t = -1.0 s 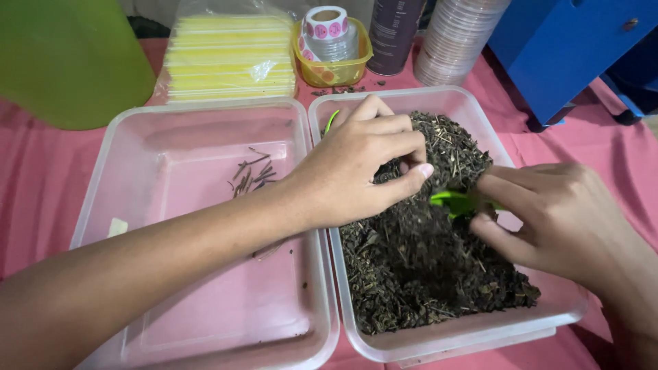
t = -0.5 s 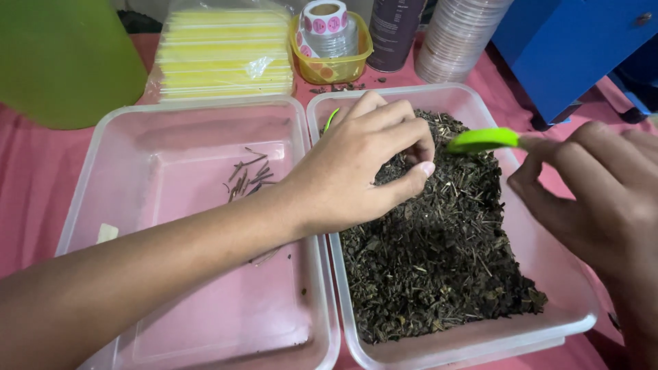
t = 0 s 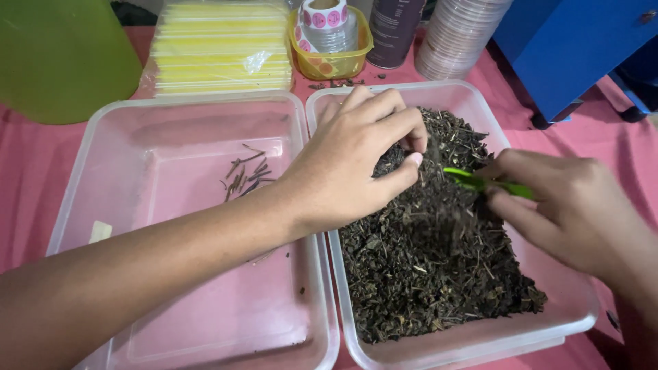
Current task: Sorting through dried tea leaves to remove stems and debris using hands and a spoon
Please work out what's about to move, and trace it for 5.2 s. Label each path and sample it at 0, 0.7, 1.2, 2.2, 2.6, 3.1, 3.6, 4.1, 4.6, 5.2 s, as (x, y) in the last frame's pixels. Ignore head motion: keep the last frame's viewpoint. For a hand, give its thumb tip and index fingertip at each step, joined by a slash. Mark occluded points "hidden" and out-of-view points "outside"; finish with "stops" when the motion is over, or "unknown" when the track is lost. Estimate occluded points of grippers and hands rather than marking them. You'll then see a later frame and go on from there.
green plastic spoon: (481, 183) (489, 119) (465, 167) (440, 131) (449, 139) (473, 160) (487, 142) (479, 111) (458, 139) (463, 155)
left hand: (417, 161)/(415, 154) (415, 160)/(418, 148) (417, 149)/(418, 143) (415, 137)/(414, 132) (408, 133)/(408, 126) (398, 115)/(396, 124) (400, 133)/(399, 136) (399, 133)/(396, 135) (398, 133)/(399, 136) (405, 151)/(407, 136)
right hand: (493, 194)/(486, 182) (524, 147)/(506, 115) (496, 183)/(458, 158) (473, 157)/(447, 125) (490, 158)/(458, 132) (508, 167)/(484, 148) (553, 140)/(510, 128) (508, 142)/(495, 107) (494, 157)/(472, 142) (490, 163)/(470, 154)

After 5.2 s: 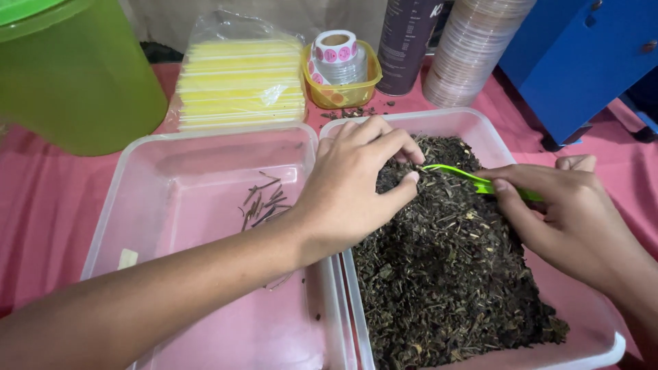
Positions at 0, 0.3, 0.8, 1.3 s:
left hand: (415, 179)/(417, 164) (415, 180)/(417, 168) (414, 170)/(411, 167) (414, 154)/(403, 162)

